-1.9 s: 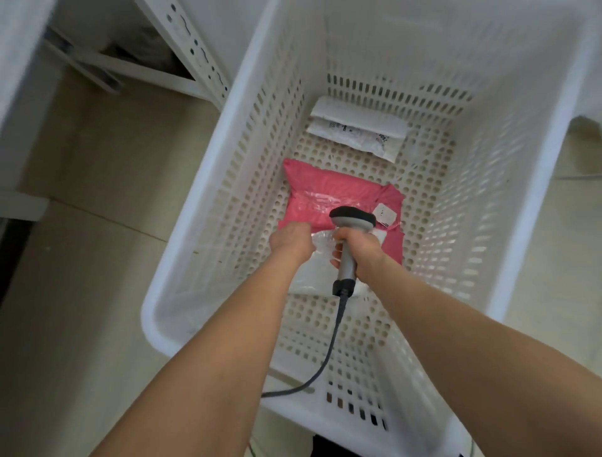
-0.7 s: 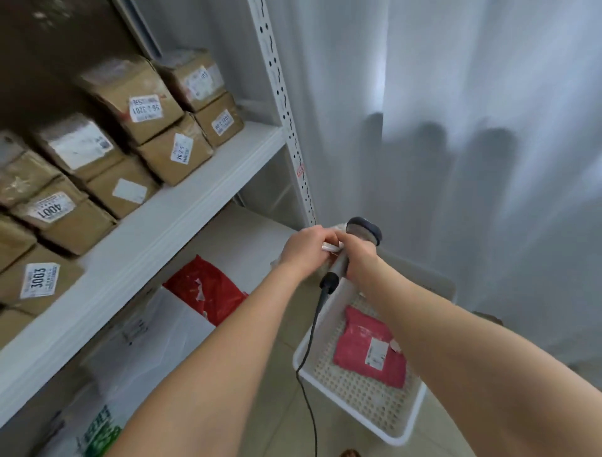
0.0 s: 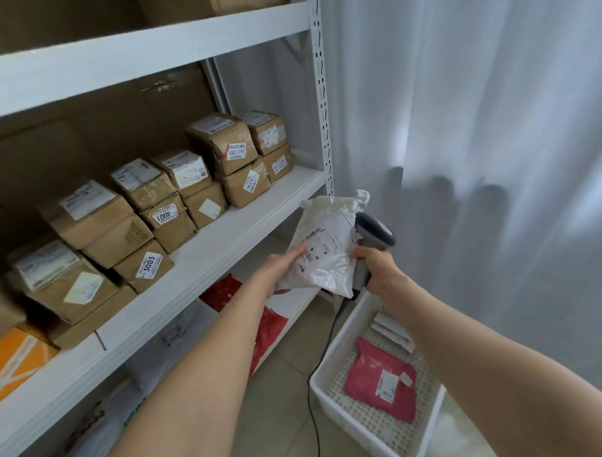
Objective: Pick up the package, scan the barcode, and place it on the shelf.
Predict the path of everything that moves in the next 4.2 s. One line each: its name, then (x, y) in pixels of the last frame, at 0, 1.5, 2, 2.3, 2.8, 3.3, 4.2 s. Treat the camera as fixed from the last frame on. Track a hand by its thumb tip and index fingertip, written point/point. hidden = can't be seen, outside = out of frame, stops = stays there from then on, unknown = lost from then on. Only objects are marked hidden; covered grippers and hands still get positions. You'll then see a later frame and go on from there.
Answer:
handheld barcode scanner: (368, 249) (353, 273) (351, 269) (346, 270) (336, 278) (329, 288) (256, 327)
white plastic mailer bag: (325, 244) (303, 256) (301, 256) (296, 258) (286, 269) (282, 291) (201, 345)
left hand: (310, 244)/(298, 264) (284, 262)/(271, 260) (281, 262)/(268, 261) (276, 264)/(263, 263) (267, 274)/(251, 274) (267, 292)/(249, 303) (207, 369)/(201, 376)
right hand: (345, 257)/(353, 247) (337, 278)/(340, 279) (336, 274)/(339, 273) (328, 273)/(331, 273) (320, 284)/(323, 283) (312, 292)/(316, 292) (249, 339)/(250, 330)

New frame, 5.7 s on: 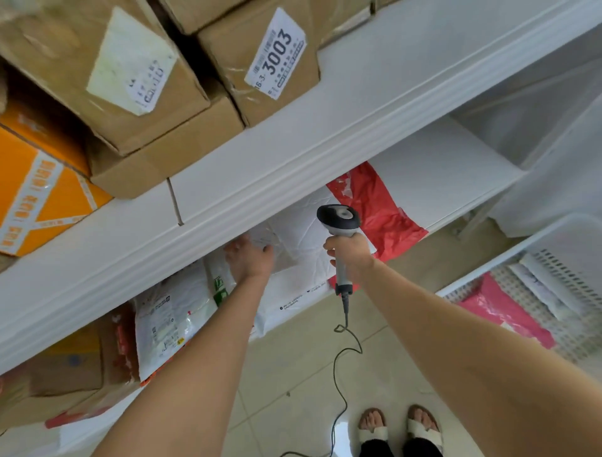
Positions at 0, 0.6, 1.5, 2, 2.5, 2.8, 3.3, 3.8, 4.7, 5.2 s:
handheld barcode scanner: (340, 240) (563, 266) outside (559, 354) (527, 346) (546, 345) outside outside hidden hidden
pink mailer bag: (506, 316) (506, 316) (506, 316) (506, 316) (501, 328) (522, 319) outside outside hidden hidden
left hand: (265, 246)/(243, 236) (475, 227)/(456, 212) outside (519, 328)/(497, 312) (490, 321)/(467, 308) (515, 313)/(499, 302) outside/(589, 228) outside unknown
right hand: (327, 247)/(328, 241) (534, 268)/(549, 265) outside (546, 343)/(549, 348) (525, 335)/(515, 344) (534, 334)/(536, 340) outside outside unknown

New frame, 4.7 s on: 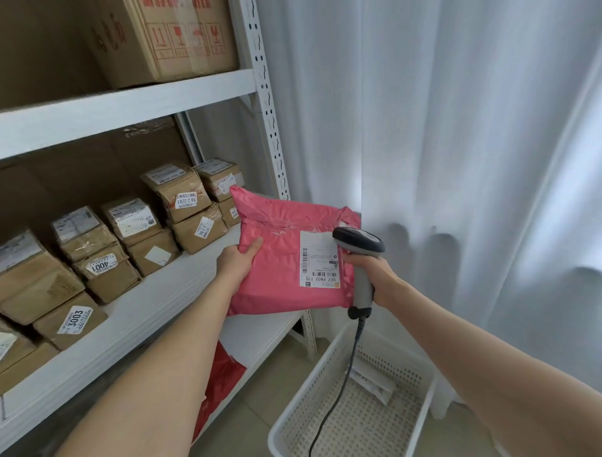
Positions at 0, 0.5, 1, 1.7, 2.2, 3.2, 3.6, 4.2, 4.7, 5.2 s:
handheld barcode scanner: (360, 262) (350, 267) (351, 263) (355, 272) (341, 267) (324, 281) (329, 281) (334, 284) (331, 285) (331, 290)
pink mailer bag: (293, 254) (288, 261) (295, 244) (282, 245) (291, 261) (294, 256) (295, 262) (293, 264) (290, 267) (285, 272)
left hand: (259, 236)/(255, 252) (245, 231)/(249, 255) (253, 252)/(245, 263) (280, 261)/(263, 255) (254, 235)/(254, 242) (275, 277)/(270, 273) (275, 278)/(269, 276) (272, 280)/(268, 279) (270, 282)/(264, 281) (266, 285)/(259, 284)
right hand: (340, 263)/(340, 258) (328, 263)/(324, 262) (331, 258)/(330, 251) (337, 267)/(342, 265) (319, 265)/(326, 260) (307, 279)/(308, 277) (313, 282)/(317, 281) (319, 285)/(322, 283) (312, 284)/(314, 283) (313, 290)/(318, 290)

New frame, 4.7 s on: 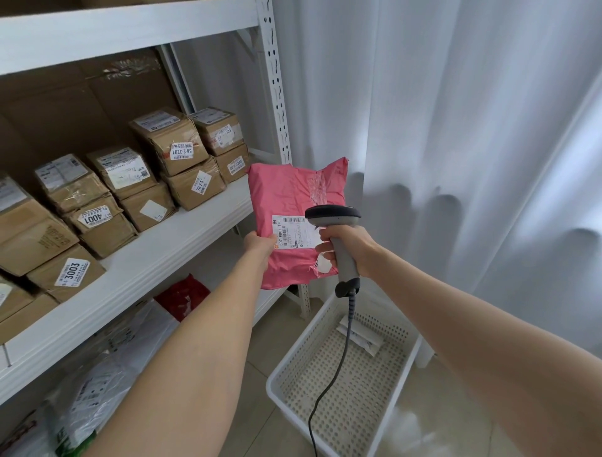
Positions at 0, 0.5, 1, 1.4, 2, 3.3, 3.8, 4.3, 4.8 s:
handheld barcode scanner: (340, 239) (340, 244) (330, 251) (320, 270) (252, 306) (181, 332) (210, 308) (304, 295) (391, 299)
pink mailer bag: (297, 221) (292, 225) (287, 247) (268, 279) (205, 320) (165, 355) (170, 346) (156, 341) (156, 341)
left hand: (274, 238)/(267, 237) (270, 241)/(262, 240) (268, 255)/(266, 257) (243, 286)/(243, 295) (174, 332)/(175, 352) (138, 369)/(124, 368) (168, 331)/(160, 333) (264, 301)/(259, 296) (355, 302)/(346, 298)
right hand: (320, 238)/(322, 237) (321, 243)/(326, 244) (311, 252)/(313, 250) (303, 271)/(311, 272) (231, 309)/(237, 307) (169, 337)/(175, 333) (195, 314)/(200, 313) (288, 292)/(292, 294) (378, 294)/(379, 297)

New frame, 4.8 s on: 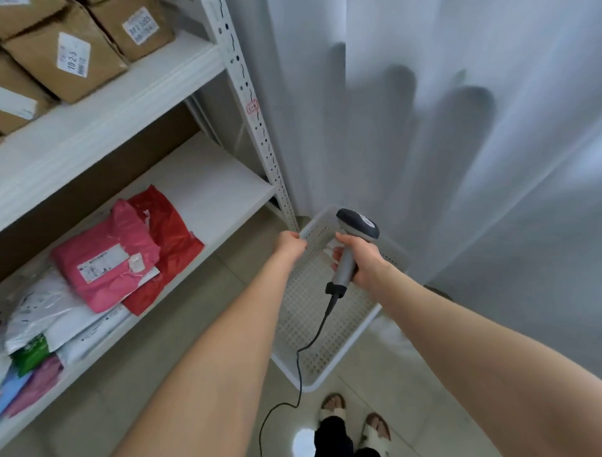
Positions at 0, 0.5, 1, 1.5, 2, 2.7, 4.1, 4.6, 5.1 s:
handheld barcode scanner: (350, 245) (376, 248) (369, 258) (363, 258) (354, 261) (339, 269) (327, 195) (275, 191) (227, 214)
white padded envelope: (333, 248) (333, 248) (333, 248) (333, 248) (334, 269) (335, 274) (302, 214) (220, 201) (175, 205)
small white packet: (341, 263) (341, 263) (341, 263) (341, 263) (320, 269) (320, 279) (324, 283) stops
left hand: (305, 244)/(299, 236) (339, 245)/(337, 243) (350, 266)/(342, 266) (357, 264)/(354, 260) (332, 274)/(322, 277) (328, 275)/(320, 277) (287, 215)/(275, 221) (206, 223)/(206, 213) (155, 223)/(161, 213)
right hand: (332, 238)/(335, 241) (363, 243)/(367, 247) (358, 256)/(362, 259) (353, 254)/(358, 257) (343, 258)/(348, 260) (331, 268)/(334, 271) (305, 213)/(305, 209) (249, 193)/(253, 197) (200, 207)/(210, 212)

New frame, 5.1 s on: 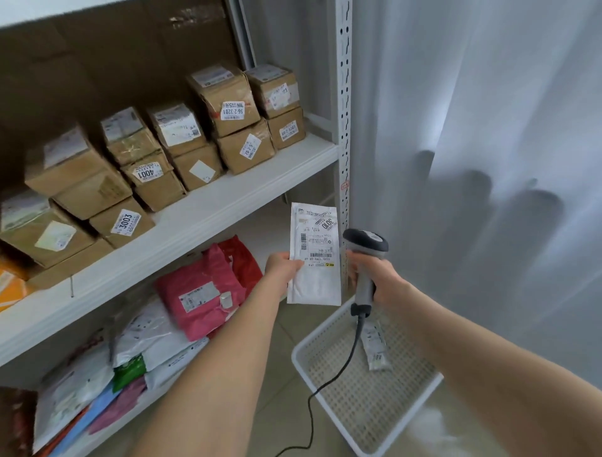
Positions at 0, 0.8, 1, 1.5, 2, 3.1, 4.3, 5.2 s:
handheld barcode scanner: (364, 264) (379, 261) (379, 267) (367, 272) (368, 269) (363, 269) (358, 269) (309, 279)
white padded envelope: (314, 253) (334, 242) (323, 243) (321, 239) (318, 236) (308, 235) (303, 239) (272, 285)
left hand: (300, 265)/(300, 259) (322, 261)/(318, 257) (313, 261)/(311, 257) (308, 257)/(304, 251) (303, 255)/(303, 247) (292, 255)/(292, 248) (288, 259)/(288, 253) (261, 299)/(261, 279)
right hand: (345, 257)/(350, 261) (361, 256)/(364, 255) (359, 261)/(361, 263) (349, 267)/(349, 267) (350, 266)/(351, 268) (341, 266)/(348, 268) (339, 266)/(346, 268) (289, 273)/(296, 278)

